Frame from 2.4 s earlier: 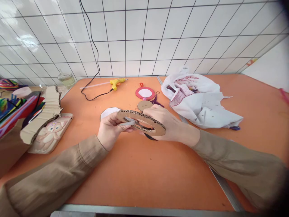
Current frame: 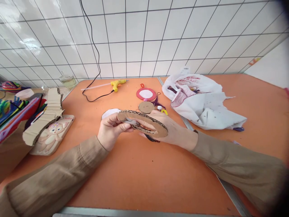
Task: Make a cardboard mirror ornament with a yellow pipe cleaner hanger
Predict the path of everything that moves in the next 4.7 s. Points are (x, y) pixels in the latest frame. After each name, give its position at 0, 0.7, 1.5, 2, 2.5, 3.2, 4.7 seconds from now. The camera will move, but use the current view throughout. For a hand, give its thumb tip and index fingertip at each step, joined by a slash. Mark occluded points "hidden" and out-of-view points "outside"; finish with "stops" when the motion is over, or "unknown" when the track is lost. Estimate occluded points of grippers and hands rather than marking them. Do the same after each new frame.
cardboard ring: (143, 124) (143, 125) (146, 121) (155, 130) (148, 121) (139, 99) (154, 76)
black-handled scissors: (141, 127) (141, 128) (143, 122) (145, 118) (150, 107) (165, 87) (185, 74)
left hand: (133, 124)/(131, 121) (134, 125)/(132, 121) (137, 127)/(136, 126) (142, 134)/(136, 133) (138, 128)/(136, 126) (134, 111)/(127, 112) (145, 84)/(143, 93)

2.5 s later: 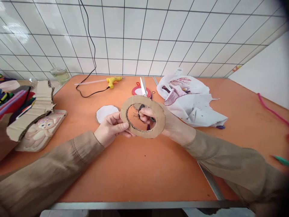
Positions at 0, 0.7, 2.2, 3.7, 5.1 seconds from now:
cardboard ring: (143, 117) (135, 95) (150, 73) (149, 95) (153, 96)
black-handled scissors: (145, 104) (160, 84) (178, 73) (169, 73) (171, 72)
left hand: (133, 123)/(131, 122) (130, 107)/(123, 108) (142, 80)/(139, 90) (136, 85)/(130, 92) (141, 83)/(134, 92)
right hand: (137, 109)/(147, 114) (144, 95)/(149, 91) (158, 80)/(160, 79) (159, 87)/(158, 82) (163, 86)/(163, 84)

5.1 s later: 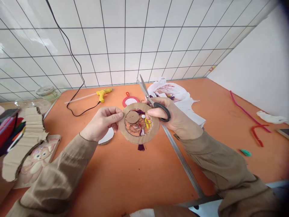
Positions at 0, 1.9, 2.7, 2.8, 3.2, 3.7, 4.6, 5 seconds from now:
cardboard ring: (138, 123) (123, 93) (135, 120) (139, 126) (134, 106) (137, 114) (137, 120) (138, 121)
black-handled scissors: (151, 102) (146, 109) (158, 103) (159, 104) (144, 111) (140, 115) (134, 121) (133, 121)
left hand: (127, 113)/(122, 119) (121, 108)/(117, 101) (135, 124)/(142, 139) (139, 130)/(139, 141) (126, 112)/(125, 116) (127, 113)/(121, 114) (126, 118)/(121, 118) (126, 118)/(121, 118)
right hand: (146, 113)/(145, 112) (138, 112)/(139, 113) (145, 118)/(149, 112) (144, 119)/(147, 111) (136, 122)/(133, 117) unknown

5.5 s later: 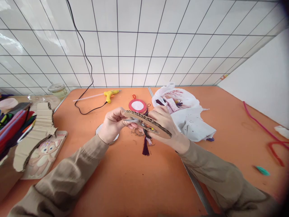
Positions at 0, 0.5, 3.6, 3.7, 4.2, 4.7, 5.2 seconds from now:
cardboard ring: (147, 124) (148, 128) (140, 130) (142, 132) (151, 137) (151, 130) (149, 129)
black-handled scissors: (141, 124) (141, 125) (140, 120) (142, 117) (160, 111) (163, 106) (161, 106)
left hand: (136, 120)/(130, 121) (135, 123)/(131, 123) (135, 123)/(130, 119) (134, 123)/(129, 120) (136, 126)/(135, 129) (136, 115)/(132, 127) (138, 118)/(130, 126)
right hand: (141, 121)/(136, 119) (140, 121)/(136, 115) (141, 125)/(133, 117) (142, 122)/(135, 113) (154, 119)/(152, 118) (153, 117)/(150, 113) (154, 110)/(150, 109)

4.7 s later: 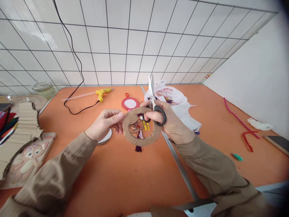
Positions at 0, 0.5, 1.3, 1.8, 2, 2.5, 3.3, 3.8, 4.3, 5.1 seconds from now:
cardboard ring: (141, 127) (139, 126) (135, 110) (135, 110) (135, 110) (136, 111) (136, 124) stops
black-handled scissors: (153, 102) (151, 103) (158, 98) (158, 97) (159, 97) (157, 99) (133, 123) stops
left hand: (126, 113)/(124, 125) (129, 115)/(122, 124) (125, 111)/(121, 118) (120, 107)/(120, 118) (124, 112)/(121, 119) (127, 117)/(128, 118) (128, 118)/(119, 116) (129, 116)/(119, 117) (128, 116)/(119, 118) (128, 118)/(118, 120)
right hand: (144, 114)/(141, 110) (144, 107)/(140, 106) (147, 104)/(148, 101) (146, 103)/(148, 99) (146, 103)/(149, 100) (148, 103)/(143, 100) (134, 122)/(127, 113) stops

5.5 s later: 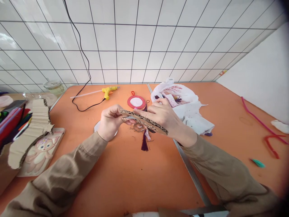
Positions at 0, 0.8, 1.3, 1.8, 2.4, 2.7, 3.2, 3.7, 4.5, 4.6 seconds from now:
cardboard ring: (144, 122) (147, 121) (147, 122) (147, 124) (146, 124) (148, 125) (147, 127) (141, 104) (141, 107) (142, 107)
black-handled scissors: (140, 122) (141, 120) (141, 121) (139, 122) (139, 124) (140, 124) (139, 124) (147, 115) (164, 99) (164, 99)
left hand: (135, 117)/(125, 118) (138, 118)/(129, 120) (137, 118)/(132, 121) (141, 121)/(133, 123) (140, 124)/(131, 123) (141, 125)/(131, 123) (142, 126)/(132, 124) (136, 115)/(132, 115) (136, 113)/(137, 116) (136, 113)/(138, 116)
right hand: (144, 115)/(134, 112) (142, 115)/(139, 115) (140, 121)/(132, 113) (141, 116)/(132, 112) stops

